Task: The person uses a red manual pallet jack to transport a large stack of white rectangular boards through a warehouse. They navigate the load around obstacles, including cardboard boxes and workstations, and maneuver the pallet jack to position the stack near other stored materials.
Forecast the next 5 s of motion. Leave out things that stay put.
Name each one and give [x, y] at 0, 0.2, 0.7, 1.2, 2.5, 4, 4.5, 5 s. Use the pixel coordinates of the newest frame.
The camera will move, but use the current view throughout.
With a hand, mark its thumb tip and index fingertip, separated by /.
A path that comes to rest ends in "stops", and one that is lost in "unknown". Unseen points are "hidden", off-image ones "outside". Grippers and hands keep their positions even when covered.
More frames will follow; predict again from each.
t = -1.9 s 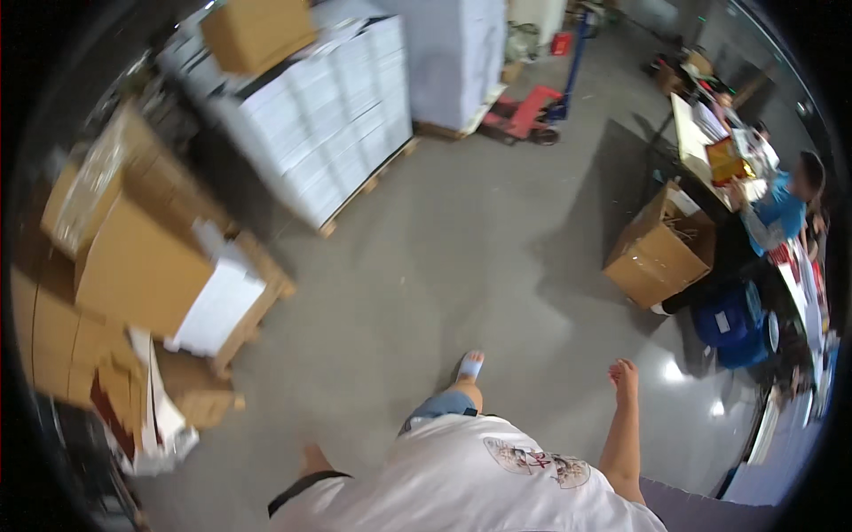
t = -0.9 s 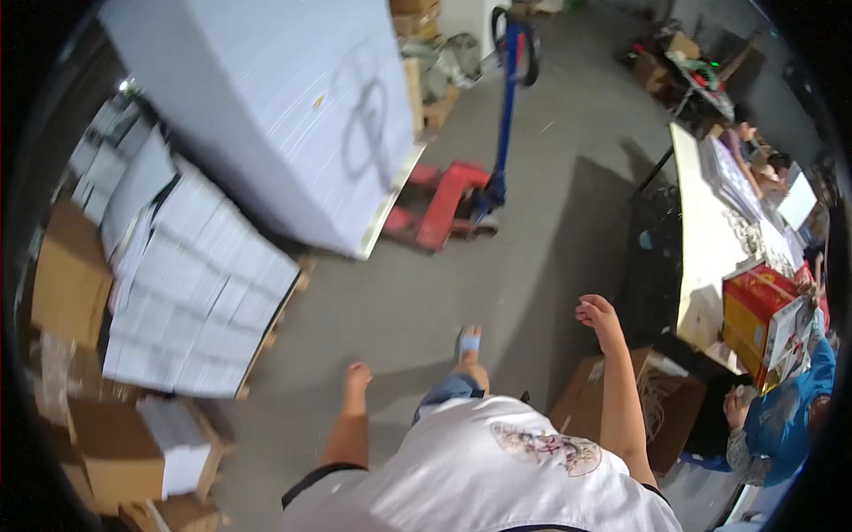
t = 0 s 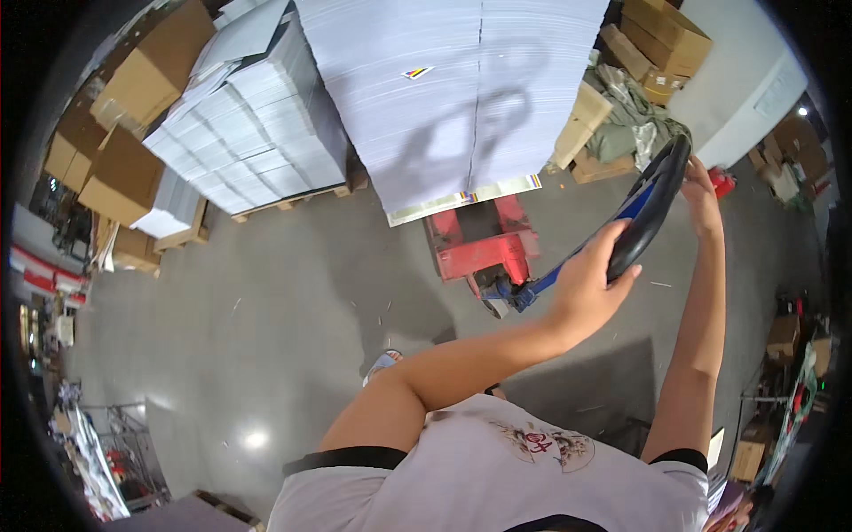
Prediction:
red pallet jack with blue handle: [490, 255] [490, 256] [511, 267] [457, 269] [391, 354] [313, 421] [273, 428] [238, 428]
tall stack of white boards: [446, 100] [446, 100] [438, 107] [296, 143] [198, 343] [147, 406] [126, 400] [70, 383]
left hand: [637, 271]/[622, 219] [631, 262]/[619, 223] [540, 222]/[540, 198] [379, 385]/[378, 378] [261, 476]/[254, 475] [191, 466]/[185, 467] [161, 432]/[156, 434] [143, 413]/[138, 413]
right hand: [689, 178]/[688, 154] [671, 165]/[673, 138] [694, 242]/[703, 231] [565, 465]/[570, 467] outside outside [190, 512]/[188, 518] [161, 486]/[158, 488]

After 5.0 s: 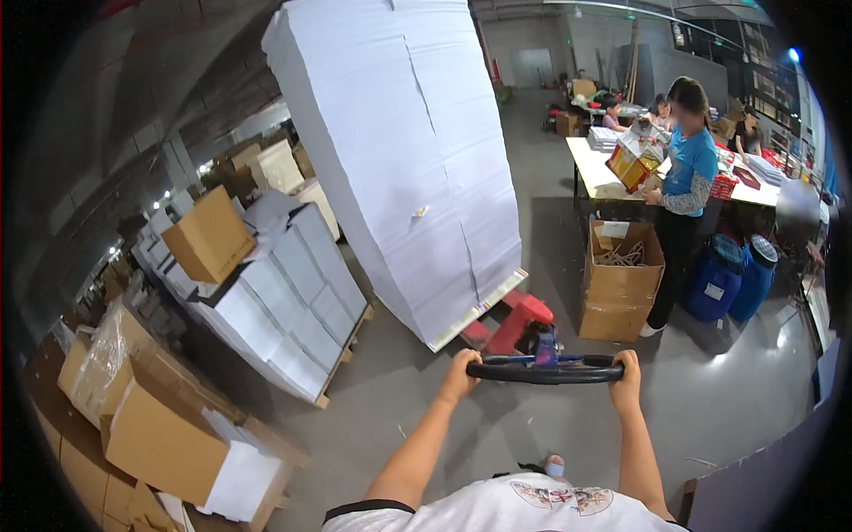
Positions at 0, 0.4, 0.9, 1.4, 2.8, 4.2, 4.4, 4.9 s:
red pallet jack with blue handle: [522, 322] [484, 396] [465, 518] outside hidden hidden hidden hidden
tall stack of white boards: [413, 180] [360, 203] [330, 313] [270, 522] hidden hidden hidden hidden
left hand: [481, 371]/[479, 363] [438, 433]/[436, 428] outside/[395, 531] outside unknown
right hand: [616, 372]/[620, 365] [583, 471]/[588, 467] outside outside unknown

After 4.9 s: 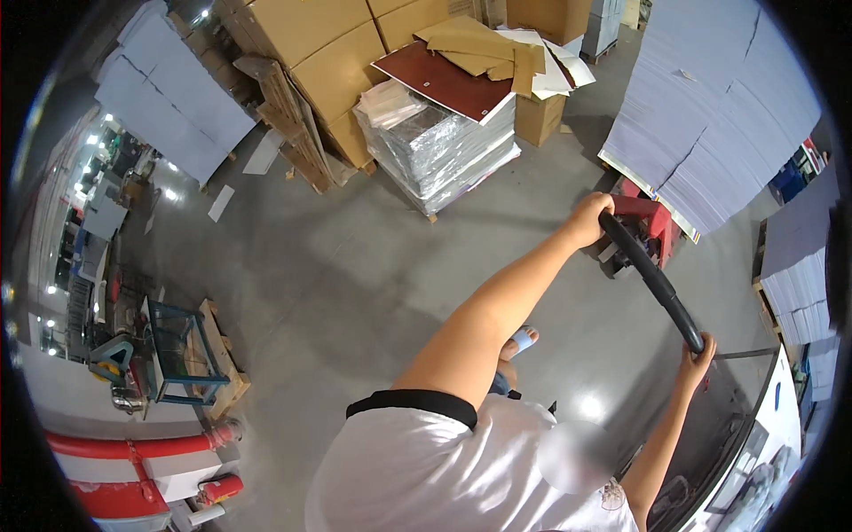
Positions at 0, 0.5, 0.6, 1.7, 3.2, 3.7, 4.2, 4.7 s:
red pallet jack with blue handle: [643, 219] [605, 311] [597, 344] [386, 531] outside outside outside outside
tall stack of white boards: [712, 113] [697, 209] [695, 245] outside outside hidden hidden hidden
left hand: [607, 221]/[610, 212] [517, 312]/[522, 302] [496, 331]/[500, 323] [270, 406]/[275, 408] outside outside outside outside
right hand: [689, 346]/[702, 334] [610, 447]/[624, 444] [587, 467]/[600, 468] outside outside outside outside outside

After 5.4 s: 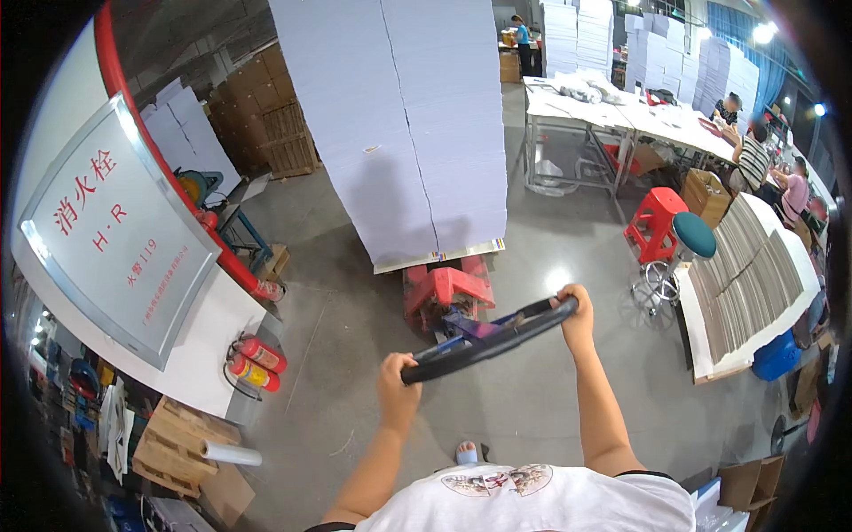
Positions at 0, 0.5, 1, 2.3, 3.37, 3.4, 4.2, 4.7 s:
red pallet jack with blue handle: [447, 289] [488, 374] [435, 393] [366, 363] [561, 280] [563, 275] [562, 188] [549, 167]
tall stack of white boards: [406, 133] [441, 211] [384, 212] [353, 206] [491, 162] [489, 160] [487, 103] [472, 90]
left hand: [414, 369]/[410, 366] [391, 361]/[381, 356] [359, 331]/[352, 319] [436, 276]/[429, 263] [541, 205]/[537, 201] [542, 199]/[537, 195] [524, 125]/[520, 122] [519, 109]/[515, 108]
right hand: [553, 301]/[562, 297] [570, 294]/[578, 290] [561, 297]/[572, 282] [623, 396]/[642, 403] [668, 218]/[674, 218] [666, 213]/[671, 213] [616, 135]/[620, 135] [581, 104]/[583, 100]

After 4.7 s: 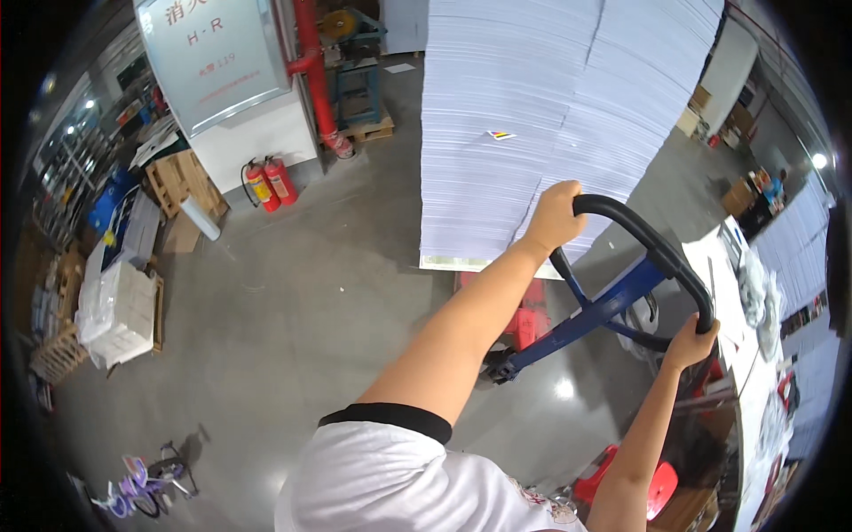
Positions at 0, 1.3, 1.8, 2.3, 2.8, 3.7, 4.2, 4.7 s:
red pallet jack with blue handle: [523, 326] [532, 197] [525, 161] [512, 131] [509, 111] [476, 88] [480, 65] [490, 61]
tall stack of white boards: [546, 120] [535, 70] [521, 57] [504, 42] [499, 38] [468, 27] [471, 20] [475, 18]
left hand: [583, 211]/[579, 203] [604, 119]/[602, 113] [579, 86]/[576, 81] [560, 67]/[557, 63] [555, 60]/[553, 55] [508, 36]/[505, 32] [506, 26]/[503, 24] [507, 24]/[505, 22]
right hand: [700, 316]/[710, 317] [676, 156]/[677, 156] [647, 118]/[648, 118] [630, 101]/[631, 101] [601, 72]/[601, 72] [568, 55]/[569, 55] [560, 44]/[562, 44] [555, 36]/[558, 35]

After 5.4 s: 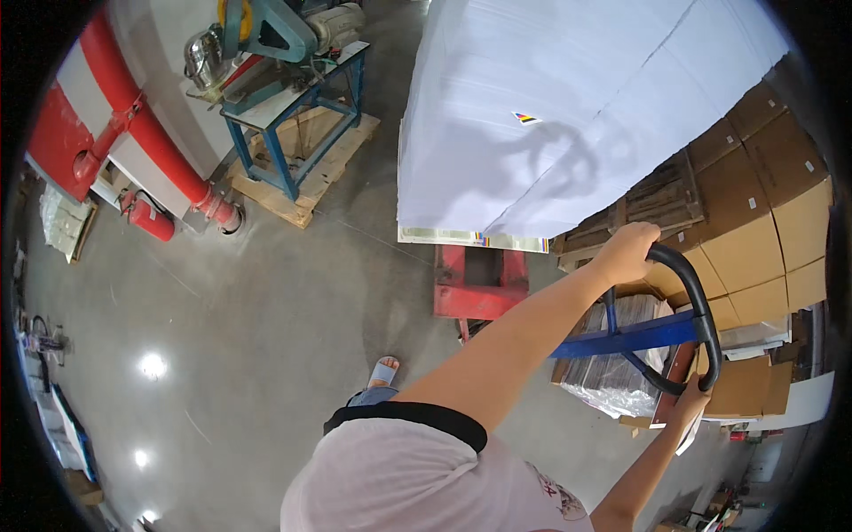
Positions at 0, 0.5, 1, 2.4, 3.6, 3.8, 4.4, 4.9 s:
red pallet jack with blue handle: [479, 301] [588, 306] [657, 282] [644, 227] [641, 147] [634, 140] [622, 134] [600, 118]
tall stack of white boards: [566, 113] [598, 136] [683, 134] [664, 99] [635, 74] [630, 71] [618, 66] [599, 55]
left hand: [648, 257]/[649, 244] [647, 221]/[651, 205] [640, 212]/[644, 202] [595, 163]/[587, 147] [592, 83]/[584, 78] [587, 83]/[578, 75] [582, 79]/[579, 71] [571, 73]/[567, 66]
right hand: [696, 373]/[697, 374] [702, 322]/[707, 318] [702, 297]/[706, 297] [678, 200]/[683, 191] [658, 147]/[663, 145] [654, 138]/[659, 136] [633, 108]/[639, 109] [607, 86]/[612, 87]

